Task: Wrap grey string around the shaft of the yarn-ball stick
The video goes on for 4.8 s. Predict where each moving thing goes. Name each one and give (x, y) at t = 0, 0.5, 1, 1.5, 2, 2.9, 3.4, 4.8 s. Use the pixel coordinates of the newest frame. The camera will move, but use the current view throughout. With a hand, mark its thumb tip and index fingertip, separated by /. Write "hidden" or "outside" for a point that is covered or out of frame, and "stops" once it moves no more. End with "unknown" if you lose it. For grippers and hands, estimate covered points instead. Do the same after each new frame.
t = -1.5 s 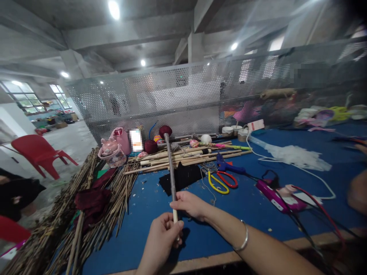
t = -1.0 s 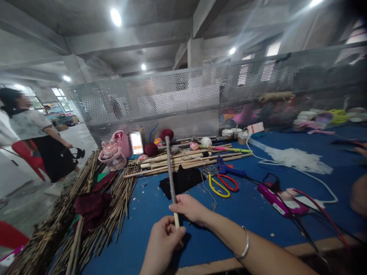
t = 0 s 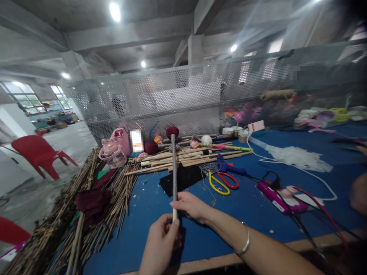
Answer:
left hand: (181, 219)/(181, 221) (184, 218)/(186, 220) (178, 212)/(183, 214) (182, 218)/(181, 224) (184, 221)/(184, 227) (184, 221)/(186, 220) (182, 219)/(187, 221) (180, 218)/(185, 219)

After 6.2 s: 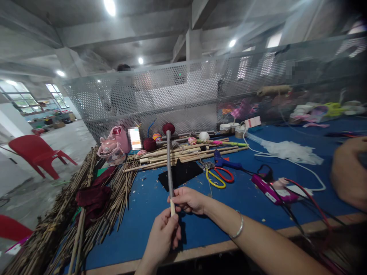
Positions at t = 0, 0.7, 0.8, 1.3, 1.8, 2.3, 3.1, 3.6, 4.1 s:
left hand: (177, 211)/(182, 211) (178, 210)/(181, 213) (176, 209)/(181, 214) (173, 209)/(181, 217) (178, 207)/(182, 215) (178, 205)/(180, 213) (176, 205)/(179, 215) (180, 207)/(180, 220) (176, 208)/(178, 221)

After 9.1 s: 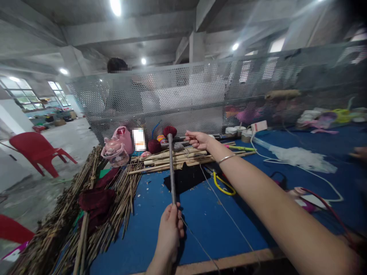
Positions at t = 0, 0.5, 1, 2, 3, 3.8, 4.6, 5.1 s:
wooden stick with maroon yarn ball: (173, 177) (172, 177) (172, 177) (174, 179) (176, 182) (186, 183) stops
thin grey string: (225, 209) (227, 212) (221, 213) (234, 235) (221, 263) (223, 261) (222, 256) (226, 258)
left hand: (177, 202)/(180, 205) (177, 202)/(180, 205) (177, 202)/(180, 205) (178, 202)/(181, 206) (163, 200)/(178, 204) (188, 218)/(185, 223) (198, 220)/(202, 219) (198, 223)/(202, 221)
right hand: (188, 132)/(188, 138) (186, 156)/(191, 157) (190, 128)/(186, 129) (187, 181)/(189, 178) (183, 214)/(177, 213) (186, 214)/(183, 213) (188, 205)/(186, 208) (189, 206)/(185, 209)

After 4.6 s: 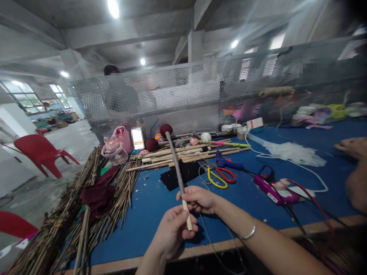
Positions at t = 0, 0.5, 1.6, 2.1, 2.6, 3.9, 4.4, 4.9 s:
thin grey string: (209, 239) (212, 241) (212, 240) (214, 241) (213, 239) (214, 241) (204, 227) (203, 230)
left hand: (188, 209)/(192, 209) (188, 211)/(193, 210) (190, 211)/(188, 213) (190, 214)/(188, 215) (191, 213)/(190, 214) (180, 162)/(180, 167) (174, 164)/(176, 168) (177, 165)/(181, 168)
right hand: (180, 196)/(179, 199) (181, 197)/(178, 201) (178, 199)/(181, 200) (179, 199)/(180, 201) (178, 197)/(181, 199) (175, 198)/(181, 200) (172, 197)/(179, 199) (173, 195)/(177, 196)

